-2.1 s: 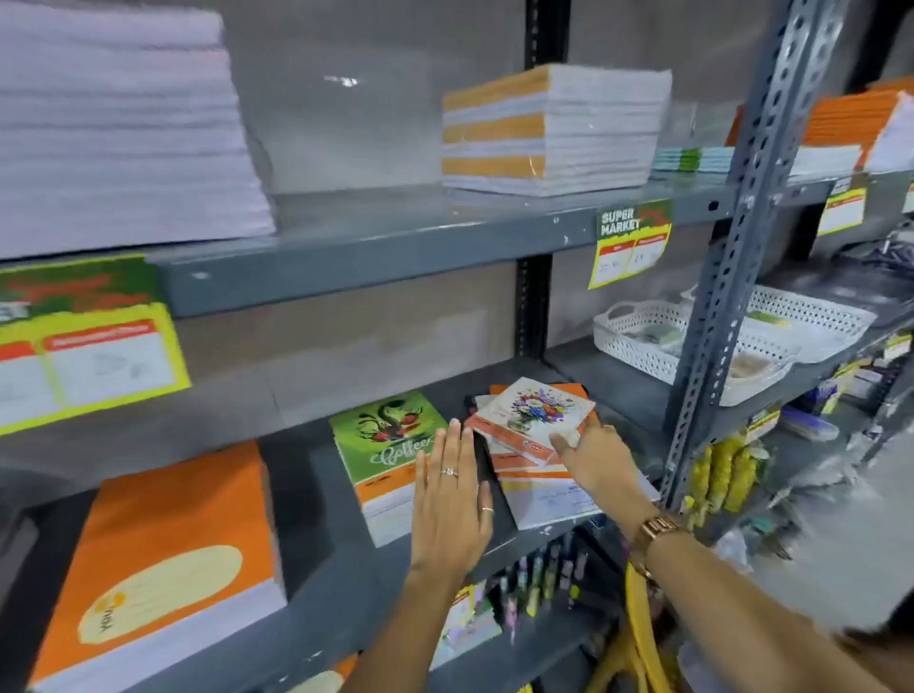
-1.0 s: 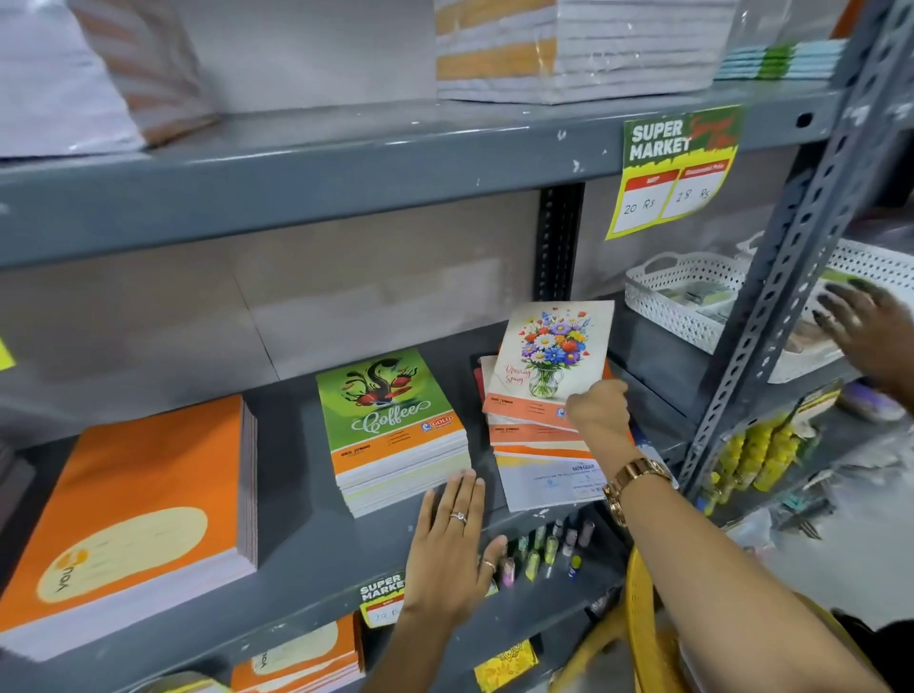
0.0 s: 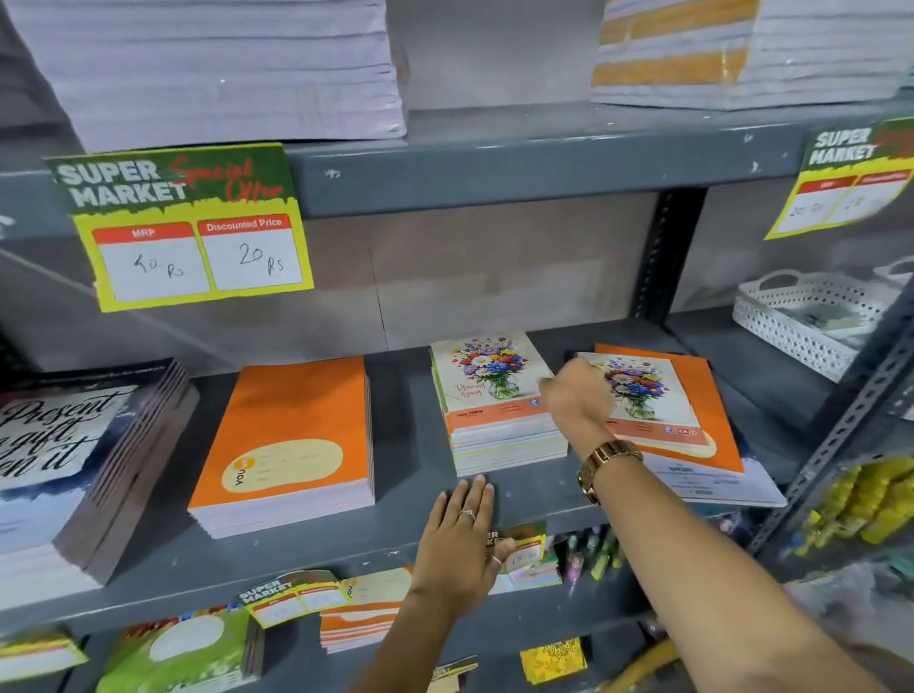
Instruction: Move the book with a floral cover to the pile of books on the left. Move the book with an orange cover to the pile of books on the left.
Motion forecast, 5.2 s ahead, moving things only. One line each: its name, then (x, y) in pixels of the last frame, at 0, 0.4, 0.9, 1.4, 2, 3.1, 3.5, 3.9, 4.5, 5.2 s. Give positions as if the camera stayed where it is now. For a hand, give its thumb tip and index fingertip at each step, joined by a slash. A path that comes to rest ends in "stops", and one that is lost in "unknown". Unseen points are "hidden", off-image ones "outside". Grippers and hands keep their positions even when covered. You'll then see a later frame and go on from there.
floral cover notebook: (643, 396) (639, 388) (644, 382) (646, 335) (491, 367) stops
orange cover notebook: (693, 400) (693, 400) (693, 400) (693, 400) (693, 400) (673, 394) (676, 394) (695, 366) (513, 363) (260, 419)
left hand: (509, 531)/(491, 475) (561, 526)/(547, 471) (581, 515)/(568, 460) (569, 519)/(555, 467) (507, 523)/(494, 471) (606, 486)/(585, 447) (608, 485)/(586, 451) (598, 441)/(578, 422) (456, 413)/(453, 405) (212, 480)/(219, 479)
right hand: (549, 379)/(561, 381) (629, 418)/(697, 417) (630, 426)/(711, 427) (688, 343)/(715, 342) (543, 377)/(548, 377) (662, 440)/(734, 444) (715, 434)/(738, 429) (738, 403)/(739, 395) (580, 393)/(583, 389) (340, 432)/(364, 418)

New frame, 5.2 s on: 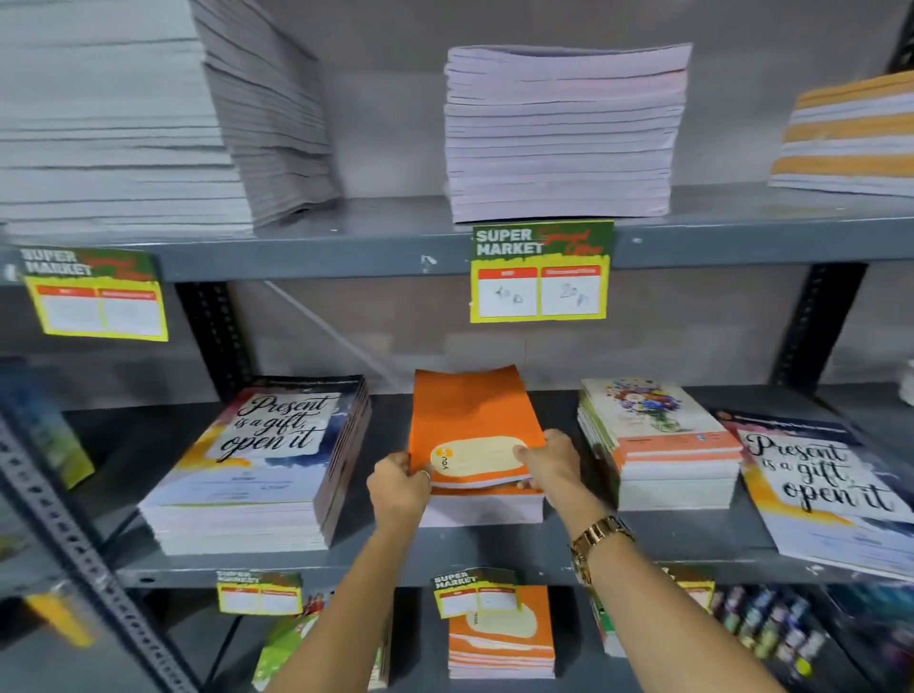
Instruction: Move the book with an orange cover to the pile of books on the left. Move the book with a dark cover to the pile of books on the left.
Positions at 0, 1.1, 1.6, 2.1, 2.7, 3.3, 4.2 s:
dark 'Present is a gift' notebook: (814, 479) (849, 483) (863, 481) (880, 458) (665, 377) (344, 405) (254, 425)
left hand: (424, 473)/(428, 473) (685, 488)/(677, 472) (805, 519)/(772, 516) (807, 504)/(798, 491) (589, 437)/(597, 429) (265, 468)/(267, 463) (174, 479)/(189, 469)
right hand: (517, 450)/(533, 443) (850, 500)/(866, 483) outside outside (741, 411)/(768, 415) (417, 430)/(434, 430) (281, 465)/(293, 443)

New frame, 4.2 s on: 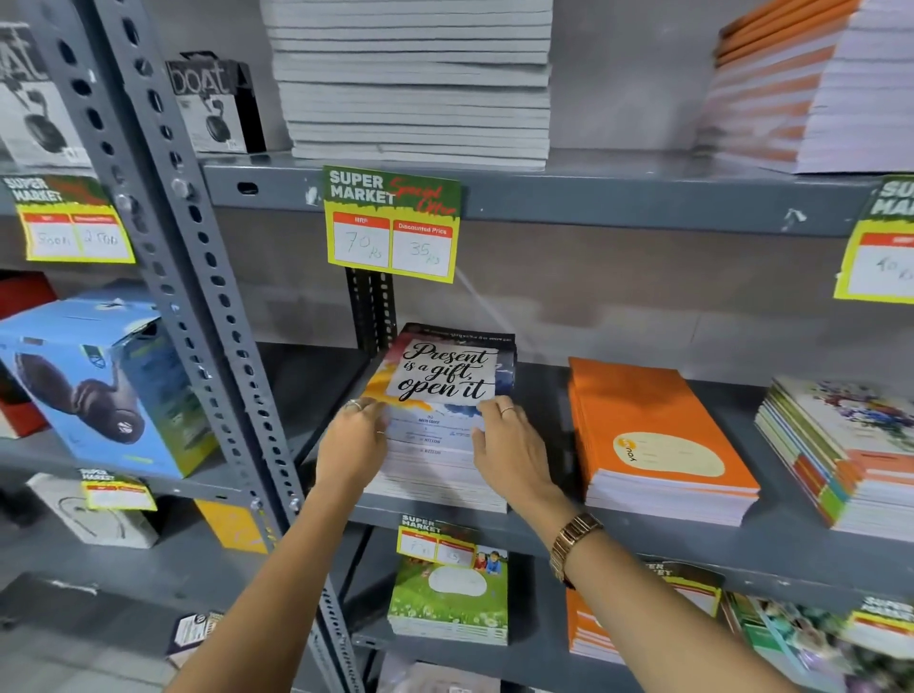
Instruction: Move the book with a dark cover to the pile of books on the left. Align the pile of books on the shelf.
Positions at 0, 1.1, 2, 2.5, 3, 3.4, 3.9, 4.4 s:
left hand: (371, 422)/(379, 413) (411, 448)/(395, 412) (495, 443)/(479, 401) (619, 467)/(616, 428) (615, 470)/(626, 431) (616, 473)/(623, 434) stops
right hand: (472, 424)/(479, 403) (465, 455)/(472, 414) (590, 458)/(596, 421) (685, 478)/(694, 436) (694, 491)/(692, 454) (702, 522)/(701, 481) (700, 527)/(700, 481) (695, 486)/(688, 446)

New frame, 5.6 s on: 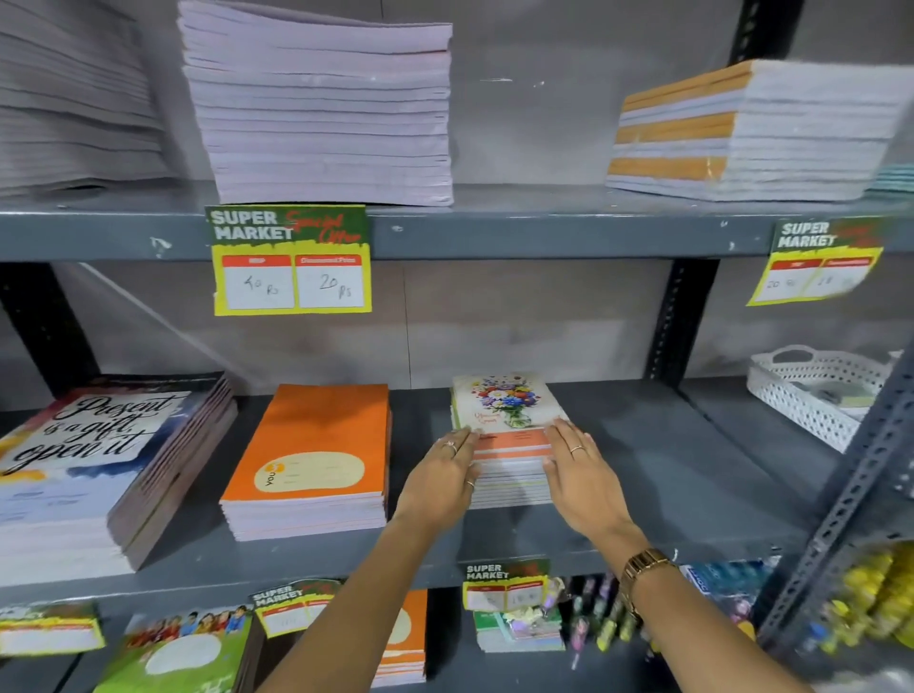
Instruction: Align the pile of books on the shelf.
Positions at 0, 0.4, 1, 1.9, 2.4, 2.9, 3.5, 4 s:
left hand: (476, 460)/(475, 422) (475, 463)/(478, 428) (470, 468)/(472, 431) (484, 474)/(462, 424) (483, 478)/(484, 435) (486, 480)/(484, 436) (495, 482)/(479, 432) (471, 467)/(482, 429)
right hand: (549, 453)/(550, 419) (544, 449)/(543, 422) (556, 455)/(537, 428) (576, 455)/(582, 430) (573, 471)/(550, 449) (573, 473)/(550, 449) (574, 469)/(571, 434) (569, 456)/(557, 428)

